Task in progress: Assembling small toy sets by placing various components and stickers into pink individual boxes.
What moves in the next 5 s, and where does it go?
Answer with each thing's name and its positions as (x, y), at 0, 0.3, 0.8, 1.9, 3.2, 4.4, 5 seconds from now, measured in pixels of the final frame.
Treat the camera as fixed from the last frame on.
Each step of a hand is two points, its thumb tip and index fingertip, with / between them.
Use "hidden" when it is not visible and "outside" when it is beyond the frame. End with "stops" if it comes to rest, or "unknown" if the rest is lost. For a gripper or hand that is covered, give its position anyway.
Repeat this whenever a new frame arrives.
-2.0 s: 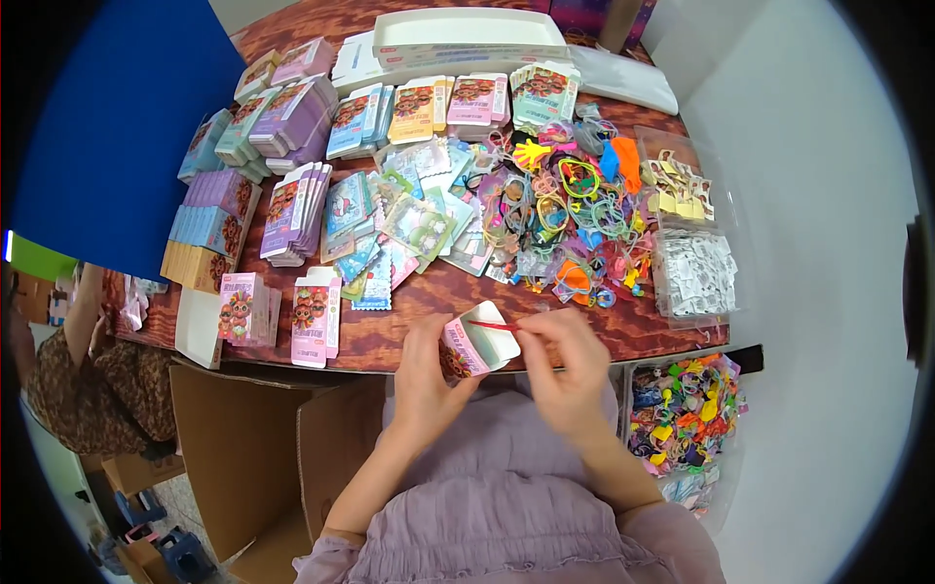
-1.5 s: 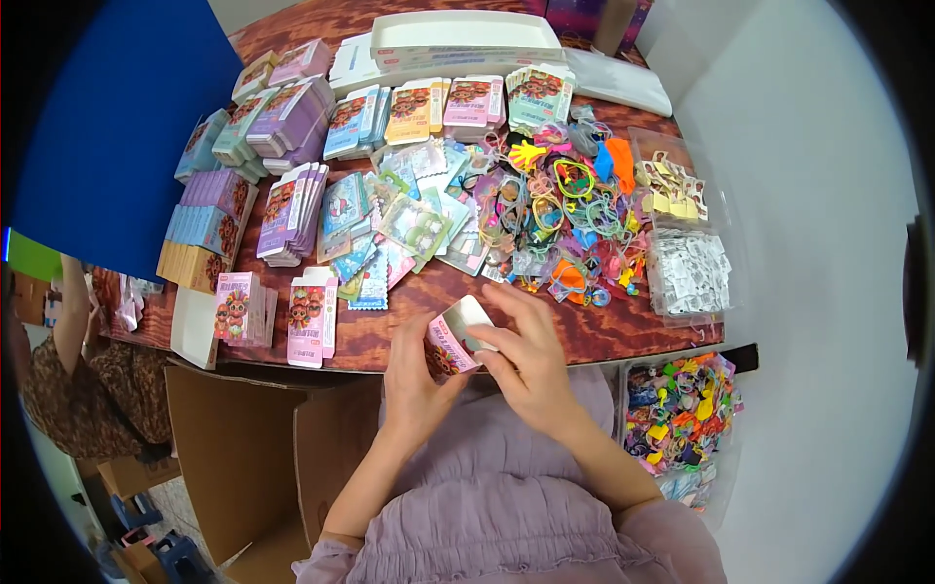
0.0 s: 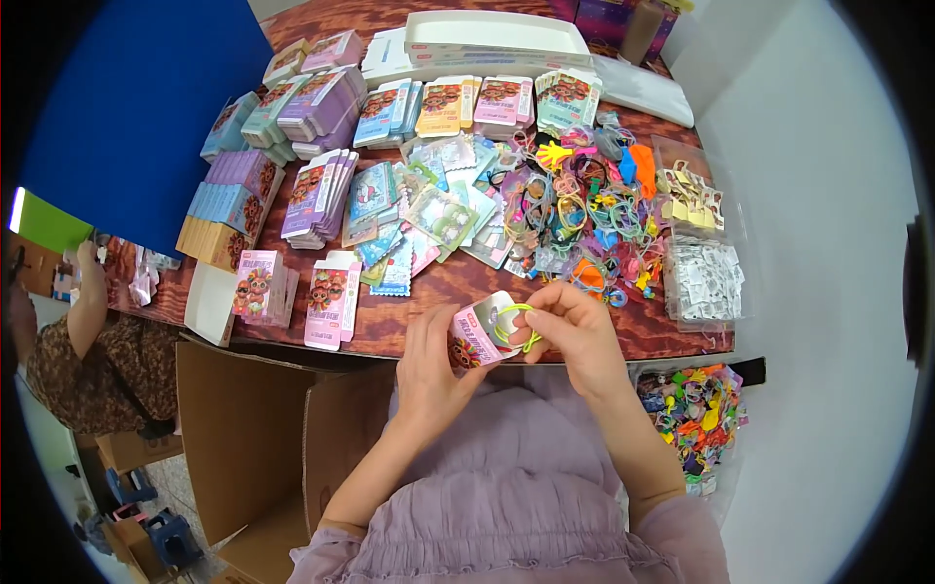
pink toy box: (482, 333) (484, 342) (482, 346) (530, 340) (507, 316) (485, 296) (485, 296)
yellow-green loop toy: (516, 327) (506, 347) (499, 346) hidden hidden hidden hidden
yellow-backed sticker strip: (691, 215) (691, 215) (691, 215) (691, 215) (690, 209) (709, 211) (713, 246)
left hand: (485, 363)/(456, 306) (493, 371)/(464, 314) (492, 370)/(464, 317) (526, 374)/(513, 316) (504, 352)/(492, 291) (684, 245)/(670, 216) (678, 232)/(671, 237)
right hand: (533, 313)/(530, 312) (516, 331)/(520, 325) (505, 323)/(505, 309) (683, 280)/(690, 280) (691, 226)/(689, 202) (701, 234)/(695, 222) (715, 253)/(712, 249)

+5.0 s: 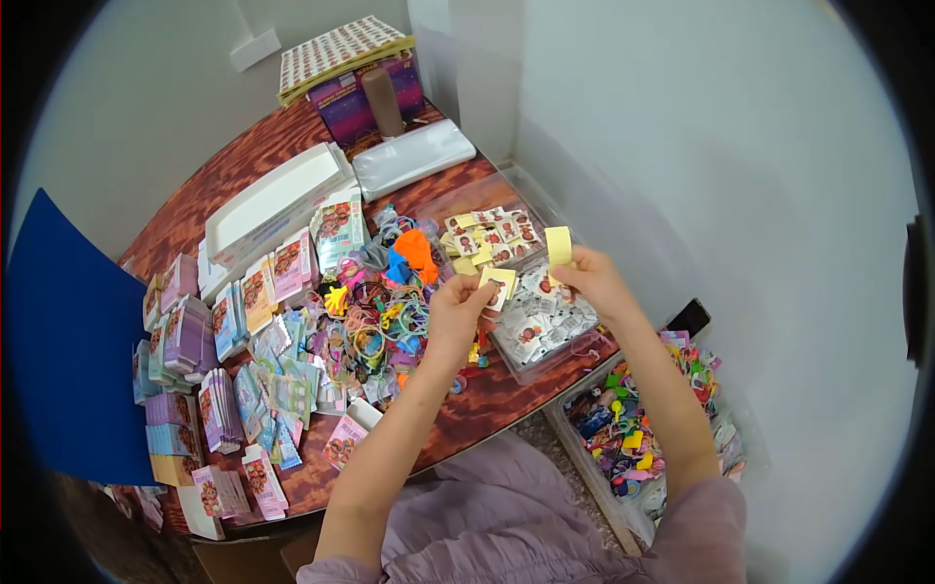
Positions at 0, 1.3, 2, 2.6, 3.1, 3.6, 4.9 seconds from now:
pink toy box: (348, 437) (348, 437) (348, 437) (354, 423) (360, 434) (362, 436) (391, 461)
yellow-backed sticker strip: (535, 270) (533, 277) (524, 292) (517, 303) stops
small single sticker: hidden hidden hidden (591, 290) (590, 281) hidden (406, 402)
left hand: (491, 282)/(491, 288) (523, 300)/(513, 287) (528, 303)/(523, 285) (389, 430)/(381, 408) (360, 470)/(338, 444) (367, 467)/(331, 436) (397, 489)/(355, 450)
right hand: (549, 269)/(545, 266) (542, 264)/(532, 264) (543, 284)/(539, 285) (577, 300)/(581, 297) (568, 288)/(579, 283) (552, 277)/(551, 266) (402, 397)/(394, 398)

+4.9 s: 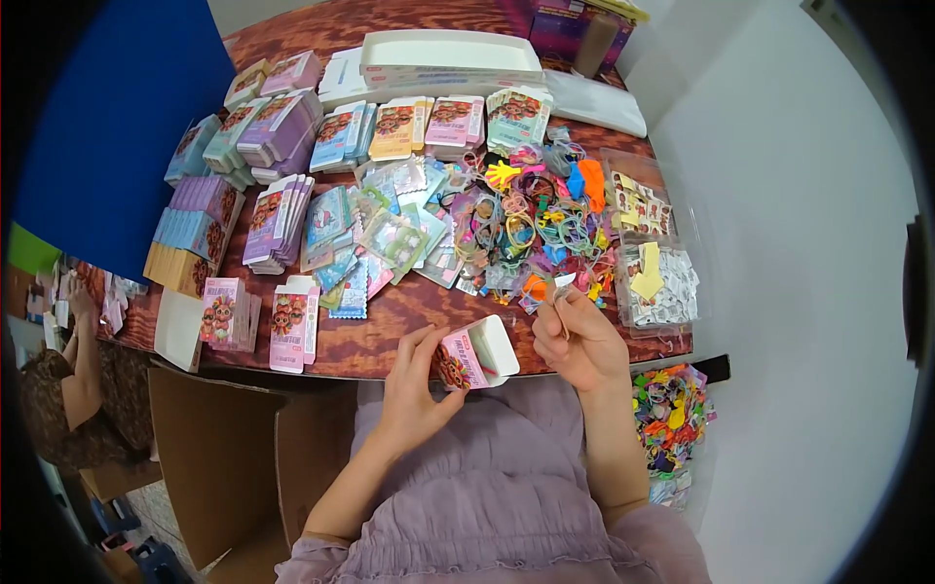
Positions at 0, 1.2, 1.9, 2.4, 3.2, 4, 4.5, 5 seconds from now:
pink toy box: (470, 358) (453, 347) (482, 358) (484, 382) (481, 385) (479, 398) (487, 409) (487, 410)
small white packet: (564, 282) (471, 331) hidden hidden hidden hidden hidden hidden
left hand: (460, 389)/(443, 331) (447, 377)/(425, 329) (475, 377)/(444, 321) (471, 391)/(462, 348) (471, 393)/(442, 340) (473, 403)/(454, 349) (477, 413)/(469, 357) (482, 416)/(478, 359)
right hand: (561, 298)/(549, 295) (477, 344)/(482, 333) (508, 346)/(509, 318) (507, 366)/(508, 330) (508, 372)/(505, 354) (500, 374)/(494, 365) (520, 388)/(509, 377) (523, 391)/(520, 382)

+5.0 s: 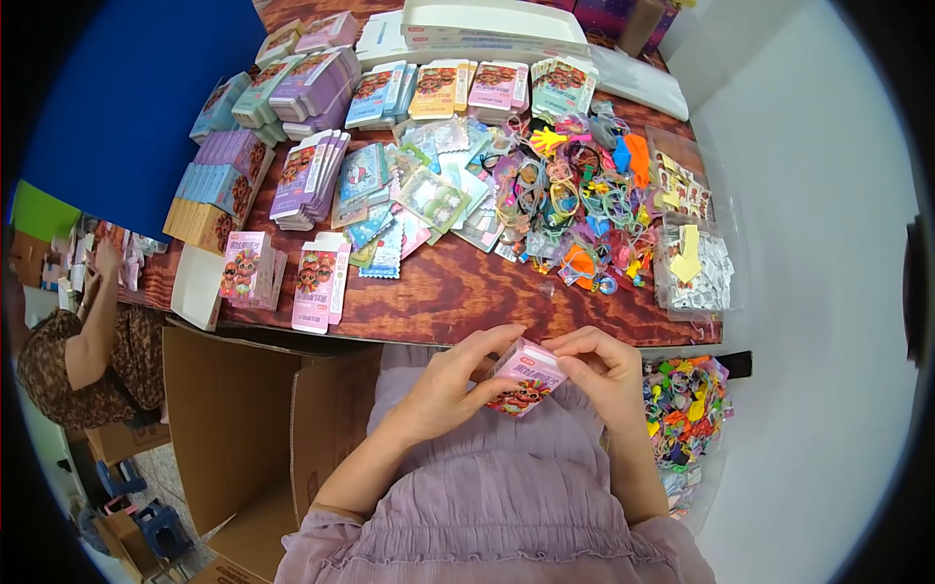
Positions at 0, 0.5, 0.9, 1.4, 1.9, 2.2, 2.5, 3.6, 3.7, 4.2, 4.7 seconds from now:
pink toy box: (523, 380) (515, 387) (521, 383) (522, 386) (519, 393) (524, 397) (526, 400) (513, 382) (506, 387) (270, 294) (246, 252)
left hand: (515, 386)/(516, 326) (508, 384)/(515, 333) (511, 375)/(526, 338) (516, 380)/(523, 323) (517, 387)/(522, 334) (521, 392)/(528, 337) (524, 394)/(530, 342) (521, 364)/(529, 325) (515, 367)/(521, 326) (264, 267)/(254, 241) (265, 262)/(220, 235)
right hand: (559, 362)/(556, 353) (553, 375)/(544, 362) (547, 376)/(542, 353) (542, 366)/(535, 350) (541, 369)/(534, 360) (542, 360)/(541, 356) (547, 366)/(544, 362) (536, 358)/(530, 344) (534, 354)/(525, 342) (485, 328)/(477, 302) (353, 333)/(343, 304)

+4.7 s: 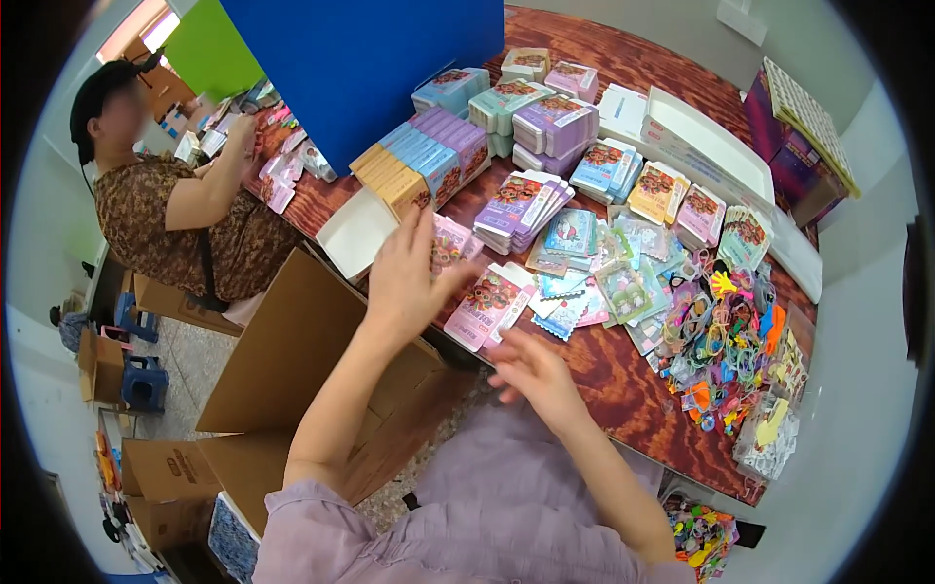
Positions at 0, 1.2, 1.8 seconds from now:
pink toy box: (446, 242) (426, 228) (402, 239)
flattened pink box: (489, 305) (486, 316) (580, 348)
left hand: (453, 260)/(421, 210) (469, 271)/(427, 208) (548, 394)/(537, 307)
right hand: (501, 365)/(499, 334) (501, 313)/(497, 273) (606, 344)/(598, 322)

